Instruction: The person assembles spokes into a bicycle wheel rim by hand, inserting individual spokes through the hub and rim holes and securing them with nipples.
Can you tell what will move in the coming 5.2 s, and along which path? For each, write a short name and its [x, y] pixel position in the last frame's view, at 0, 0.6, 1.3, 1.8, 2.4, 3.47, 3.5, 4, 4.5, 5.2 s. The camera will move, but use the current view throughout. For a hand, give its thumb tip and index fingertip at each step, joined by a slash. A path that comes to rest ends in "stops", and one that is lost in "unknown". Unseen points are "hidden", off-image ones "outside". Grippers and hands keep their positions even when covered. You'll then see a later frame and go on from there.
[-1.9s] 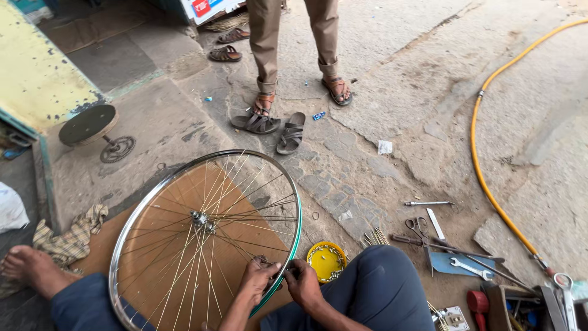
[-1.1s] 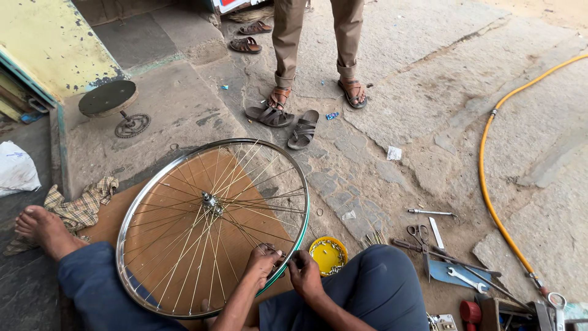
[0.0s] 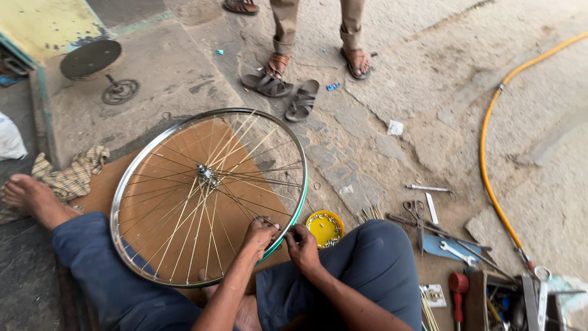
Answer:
left hand: [278, 225]/[272, 219] [280, 229]/[276, 229] [281, 228]/[273, 228] [280, 226]/[272, 223] [279, 230]/[268, 226] [292, 221]/[285, 217] [292, 221]/[286, 217] [296, 216]/[289, 213] stops
right hand: [286, 234]/[289, 233] [290, 238]/[292, 234] [313, 234]/[315, 233] [312, 231]/[314, 230] [306, 234]/[304, 230] [307, 227]/[307, 224] [307, 226]/[307, 223] [303, 222]/[308, 222] [300, 224]/[303, 222] [297, 226]/[297, 223]

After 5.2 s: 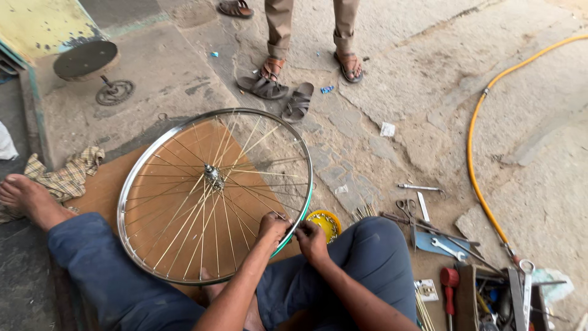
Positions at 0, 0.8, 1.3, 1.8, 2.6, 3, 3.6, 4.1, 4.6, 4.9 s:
bicycle wheel with chrome rim and spokes: [215, 190] [219, 188] [218, 188] [221, 189] [223, 187] [223, 189] [225, 188] [224, 188] [219, 202] [218, 202]
left hand: [292, 218]/[287, 216] [295, 217]/[295, 223] [292, 218]/[288, 223] [291, 223]/[287, 226] [293, 223]/[294, 226] [294, 223]/[291, 226] [295, 222]/[292, 223] [294, 220]/[291, 229] [280, 244]/[274, 250] [270, 263]/[268, 264]
right hand: [296, 229]/[296, 226] [296, 224]/[297, 223] [293, 231]/[293, 229] [292, 233]/[294, 233] [295, 232]/[295, 231] [295, 233]/[296, 232] [296, 233]/[297, 231] [294, 233]/[295, 234] [355, 204]/[352, 192] outside

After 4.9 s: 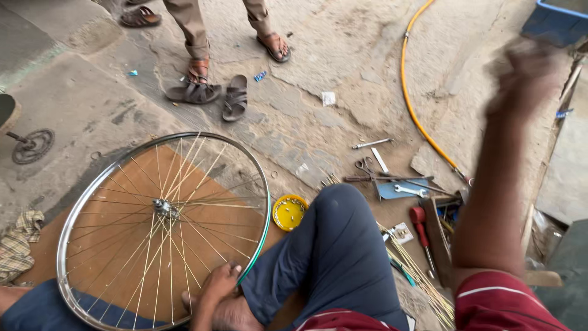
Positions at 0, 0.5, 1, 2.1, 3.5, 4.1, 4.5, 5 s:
bicycle wheel with chrome rim and spokes: [164, 223] [168, 216] [174, 218] [157, 222] [175, 236] [172, 228] [174, 232] [180, 242]
left hand: [240, 268]/[239, 268] [246, 259]/[244, 257] [252, 258]/[250, 257] [237, 276]/[239, 265] [192, 216]/[188, 217] [191, 224]/[184, 222] [205, 211]/[215, 209] [251, 206]/[256, 206]
right hand: [526, 55]/[528, 44] [367, 129]/[363, 129] [276, 260]/[264, 249] [256, 241]/[247, 241] [211, 221]/[214, 225] [207, 204]/[200, 193] [244, 230]/[239, 233] [308, 207]/[312, 198]

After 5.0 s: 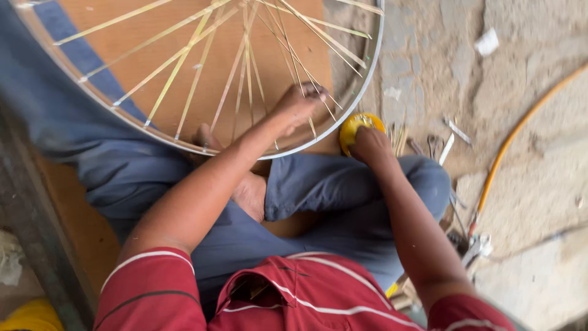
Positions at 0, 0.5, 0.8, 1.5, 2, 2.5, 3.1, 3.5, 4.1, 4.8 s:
bicycle wheel with chrome rim and spokes: [216, 32] [234, 49] [244, 63] [235, 42] [239, 34] [238, 22] outside outside outside outside
left hand: [325, 94]/[325, 97] [348, 116]/[348, 117] [356, 115]/[350, 105] [344, 116]/[343, 112] [347, 121]/[343, 112] [348, 121]/[342, 112] [351, 128]/[348, 111] [350, 130]/[345, 120] [357, 126]/[347, 113] [353, 120]/[344, 108]
right hand: [351, 146]/[360, 141] [365, 150]/[372, 143] [376, 140]/[379, 135] [370, 142]/[369, 136] [357, 140]/[364, 139] [353, 138]/[360, 136] [357, 142]/[356, 138] [351, 144]/[351, 139] [351, 139]/[351, 133] [351, 133]/[351, 129]

